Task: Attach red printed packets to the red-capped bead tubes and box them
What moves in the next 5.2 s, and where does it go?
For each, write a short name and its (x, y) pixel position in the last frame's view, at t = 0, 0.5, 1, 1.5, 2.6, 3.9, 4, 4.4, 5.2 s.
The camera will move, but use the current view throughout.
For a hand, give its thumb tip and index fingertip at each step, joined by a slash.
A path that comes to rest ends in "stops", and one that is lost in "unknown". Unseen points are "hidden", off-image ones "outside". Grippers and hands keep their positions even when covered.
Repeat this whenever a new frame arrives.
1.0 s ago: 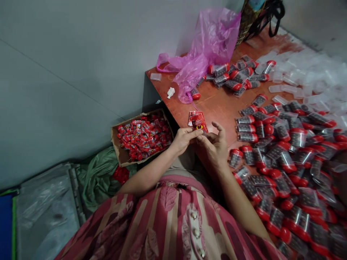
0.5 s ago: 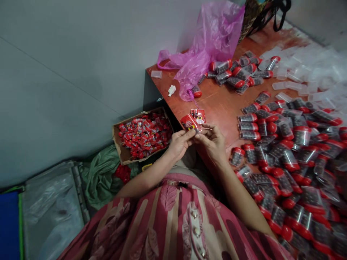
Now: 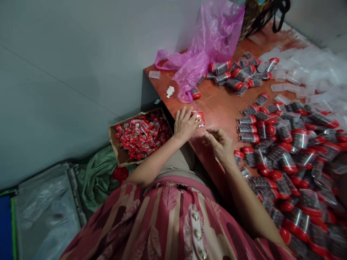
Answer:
red printed packet: (198, 119) (202, 118) (190, 121) (181, 120) (200, 124) (189, 123) (189, 124) (187, 130) hidden
red-capped bead tube: (195, 92) (195, 92) (195, 93) (209, 105) (202, 141) (194, 139) (195, 140) (191, 138) hidden
left hand: (200, 123)/(199, 115) (201, 123)/(201, 115) (189, 121)/(188, 124) (179, 115)/(178, 120) (203, 129)/(202, 137) (196, 130)/(196, 134) (197, 134)/(197, 138) (192, 139)/(193, 141) (198, 119)/(200, 117)
right hand: (206, 134)/(208, 132) (205, 116)/(210, 111) (199, 96)/(194, 90) (206, 108)/(208, 110) (204, 138)/(201, 143) (198, 146)/(200, 140) (199, 145)/(201, 141) (195, 142)/(200, 138) (207, 130)/(209, 128)

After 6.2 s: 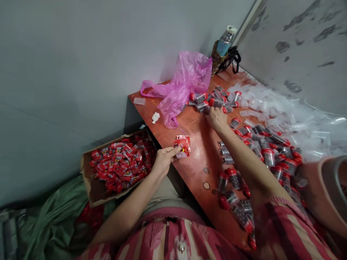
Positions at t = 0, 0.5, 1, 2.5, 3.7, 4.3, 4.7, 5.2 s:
red printed packet: (181, 148) (174, 148) (170, 146) (178, 149) (174, 153) (172, 153) (179, 152) (181, 153)
red-capped bead tube: (211, 110) (199, 126) (191, 161) (185, 166) (180, 174) (180, 174) (182, 174) (183, 174)
left hand: (181, 147)/(180, 151) (173, 145)/(172, 148) (167, 145)/(167, 146) (185, 159)/(183, 160) (177, 163)/(181, 168) (176, 164)/(181, 164) (178, 166)/(177, 170) (179, 168)/(179, 174)
right hand: (205, 116)/(209, 112) (203, 126)/(194, 122) (191, 162)/(191, 162) (184, 168)/(187, 164) (183, 172)/(185, 166) (185, 170)/(181, 171) (184, 175)/(181, 171) (186, 173)/(185, 174)

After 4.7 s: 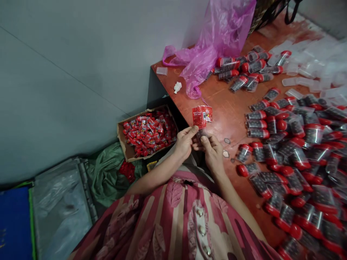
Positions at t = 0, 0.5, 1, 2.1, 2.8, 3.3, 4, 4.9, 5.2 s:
red printed packet: (200, 118) (201, 119) (202, 127) (209, 142) (208, 137) (206, 130) (200, 129) (207, 128) (209, 126)
red-capped bead tube: (202, 134) (203, 135) (204, 136) (222, 139) (220, 140) hidden hidden (216, 141) (217, 141)
left hand: (199, 125)/(197, 133) (199, 129)/(198, 136) (202, 125)/(199, 130) (212, 139)/(215, 141) (210, 127)/(207, 131) (207, 126)/(205, 129) (196, 120)/(196, 126) (205, 123)/(203, 125) (203, 122)/(204, 125)
right hand: (203, 137)/(200, 135) (206, 136)/(204, 138) (202, 137)/(202, 136) (222, 143)/(220, 140) (221, 142)/(222, 142) unknown

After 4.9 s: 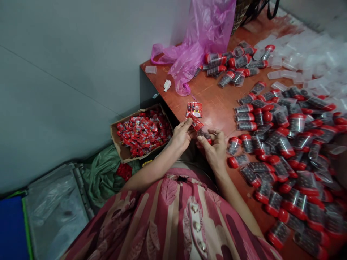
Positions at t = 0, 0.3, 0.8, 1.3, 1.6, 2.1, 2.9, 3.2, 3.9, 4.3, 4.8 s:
left hand: (193, 118)/(192, 121) (192, 118)/(193, 121) (193, 116)/(195, 120) (194, 113)/(196, 118) (193, 114)/(196, 118) (194, 113)/(197, 118) (193, 112)/(195, 116) (192, 111)/(195, 115) (194, 113)/(194, 116) stops

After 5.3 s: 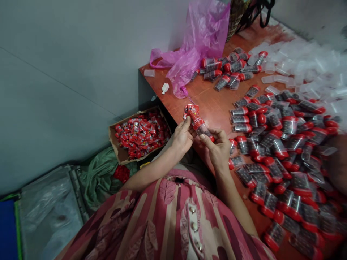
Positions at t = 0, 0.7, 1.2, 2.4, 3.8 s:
left hand: (190, 115)/(193, 118) (189, 114)/(192, 118) (192, 114)/(193, 118) (197, 124)/(197, 124) (193, 117)/(193, 109)
right hand: (202, 135)/(209, 132) (202, 137)/(208, 133) (205, 136)/(211, 130) (204, 138)/(208, 131) (204, 124)/(205, 126)

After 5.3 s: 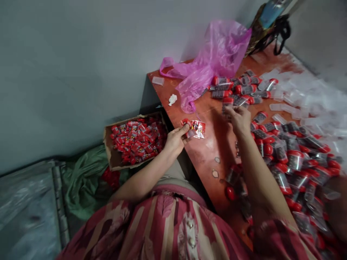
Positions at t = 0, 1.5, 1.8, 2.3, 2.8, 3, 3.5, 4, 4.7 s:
red printed packet: (188, 129) (205, 136) (205, 135) (205, 137) (196, 141) hidden hidden hidden hidden
red-capped bead tube: (228, 107) (206, 154) (207, 153) (206, 154) (201, 151) hidden hidden hidden hidden
red printed packet: hidden hidden hidden hidden hidden (200, 130) (200, 130) (204, 132) (192, 130)
left hand: (189, 124)/(187, 128) (208, 139)/(206, 141) (208, 142)/(205, 144) (210, 146)/(209, 152) (203, 154)/(200, 155) (173, 141)/(179, 139) (200, 130)/(202, 127) (203, 135)/(202, 128) (196, 127)/(192, 132)
right hand: (225, 107)/(228, 111) (208, 151)/(207, 149) (208, 151)/(208, 149) (208, 151)/(207, 151) (203, 154)/(206, 153) (208, 152)/(210, 150) (211, 146)/(211, 145) (210, 130)/(213, 125) (238, 97)/(242, 103)

